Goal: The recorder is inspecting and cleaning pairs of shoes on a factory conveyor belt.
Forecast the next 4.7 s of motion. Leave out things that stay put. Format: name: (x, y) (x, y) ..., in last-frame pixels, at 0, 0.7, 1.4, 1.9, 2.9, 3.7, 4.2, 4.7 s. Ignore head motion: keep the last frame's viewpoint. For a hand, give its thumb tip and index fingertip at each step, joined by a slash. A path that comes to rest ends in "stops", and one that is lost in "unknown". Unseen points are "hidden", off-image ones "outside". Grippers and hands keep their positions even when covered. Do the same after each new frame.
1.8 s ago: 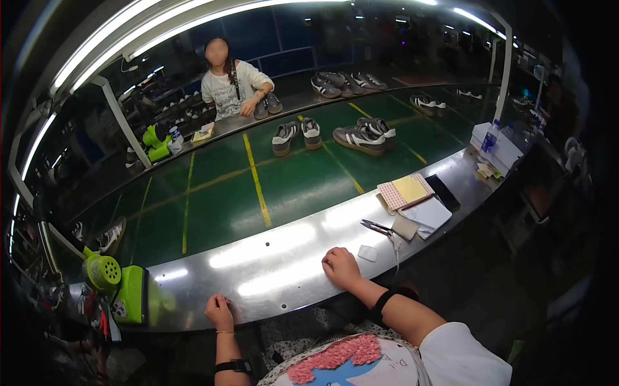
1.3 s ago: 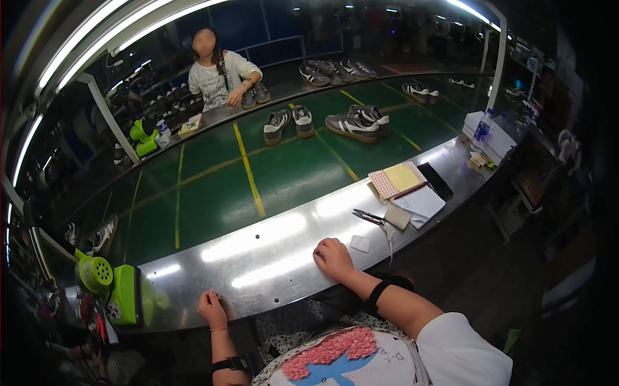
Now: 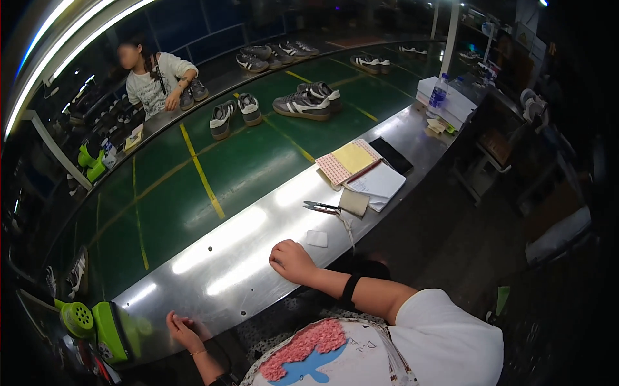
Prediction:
grey sneaker with gum sole: (78, 273) (78, 273) (78, 273) (78, 273) (78, 273) (80, 261) (90, 262) (93, 262)
grey sneaker with gum sole: hidden hidden (74, 280) (74, 280) (74, 280) (72, 273) (79, 266) (84, 265)
left hand: (174, 316)/(176, 312) (170, 319)/(174, 317) (262, 373)/(266, 382) (287, 327)/(286, 336) (122, 287)/(123, 287) (83, 258)/(79, 258) (96, 287)/(86, 286) (101, 279)/(96, 284)
right hand: (273, 262)/(275, 261) (265, 270)/(270, 267) (277, 266)/(280, 263) (280, 278)/(283, 275) (242, 243)/(237, 226) (250, 269)/(242, 239) (254, 281)/(252, 247) (233, 281)/(235, 252)

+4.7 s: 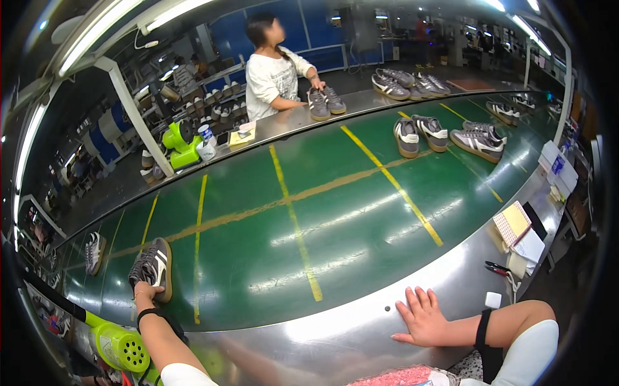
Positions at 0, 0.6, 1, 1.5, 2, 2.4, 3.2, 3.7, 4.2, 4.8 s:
grey sneaker with gum sole: (158, 268) (348, 280) (445, 323) (445, 323) (468, 319) (465, 321) (473, 319) (478, 338) (480, 331) (478, 321)
grey sneaker with gum sole: (142, 267) (308, 274) (419, 331) (395, 335) (398, 328) (400, 325) (349, 320) stops
left hand: (163, 290)/(152, 292) (310, 297)/(294, 288) (423, 374)/(411, 362) (390, 357)/(372, 330) (390, 348)/(391, 331) (393, 348)/(395, 330) (444, 362)/(428, 319) (418, 349)/(421, 319) (439, 336)/(427, 303) (444, 330)/(430, 299)
right hand: (394, 338)/(400, 305) (370, 317)/(373, 290) (428, 320)/(430, 308) (444, 333)/(448, 303) (469, 323)/(454, 311) (465, 325)/(453, 312) (453, 337)/(443, 314) (503, 316)/(495, 308) (483, 324)/(477, 314) (480, 318)/(471, 308)

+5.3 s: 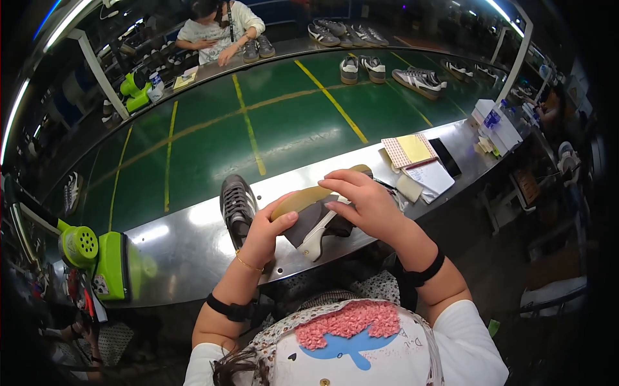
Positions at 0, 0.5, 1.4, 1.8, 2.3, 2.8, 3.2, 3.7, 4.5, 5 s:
grey sneaker with gum sole: (319, 212) (324, 260) (323, 280) (316, 258) (269, 211) (264, 212) (274, 215) (278, 214) (289, 228) (279, 217)
left hand: (295, 213)/(297, 193) (300, 245)/(315, 230) (285, 250)/(305, 244) (260, 235)/(284, 229) (227, 221)/(240, 209) (218, 224)/(234, 213) (230, 225)/(243, 218) (237, 223)/(248, 214) (245, 259)/(253, 222) (257, 257)/(245, 218)
right hand: (332, 204)/(327, 184) (335, 245)/(321, 226) (327, 256)/(323, 246) (351, 201)/(339, 192) (423, 157)/(424, 154) (417, 144)/(417, 142) (421, 146)/(422, 143) (426, 139)/(427, 139) (302, 236)/(291, 233) (299, 241)/(291, 236)

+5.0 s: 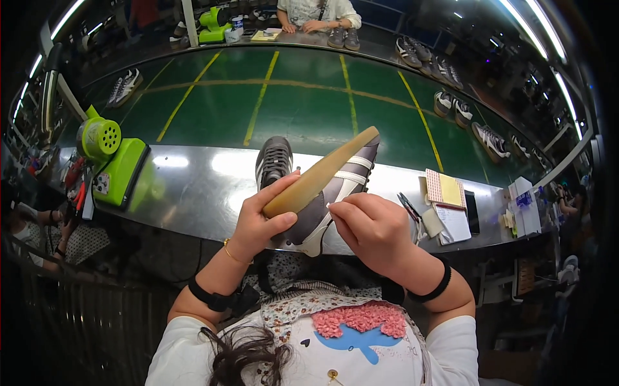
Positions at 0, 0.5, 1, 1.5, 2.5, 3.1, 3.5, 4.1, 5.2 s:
grey sneaker with gum sole: (324, 191) (321, 181) (356, 179) (311, 182) (311, 181) (195, 151) hidden hidden hidden
grey sneaker with gum sole: (275, 162) (275, 162) (275, 162) (275, 162) (274, 177) (222, 200) (61, 280) hidden hidden
small red arrow sticker: (328, 206) (317, 198) (350, 194) hidden hidden hidden hidden hidden hidden
left hand: (294, 216)/(296, 176) (290, 206)/(288, 169) (308, 210)/(312, 180) (289, 232)/(290, 210) (311, 234)/(296, 213) (159, 192)/(186, 177) (44, 301)/(44, 298) unknown
right hand: (343, 217)/(340, 209) (348, 217)/(346, 206) (366, 202)/(375, 176) (333, 208)/(337, 191) (330, 217)/(334, 208) (328, 211)/(336, 196) (329, 212)/(337, 196) (334, 205)/(340, 192) (334, 200)/(341, 188)

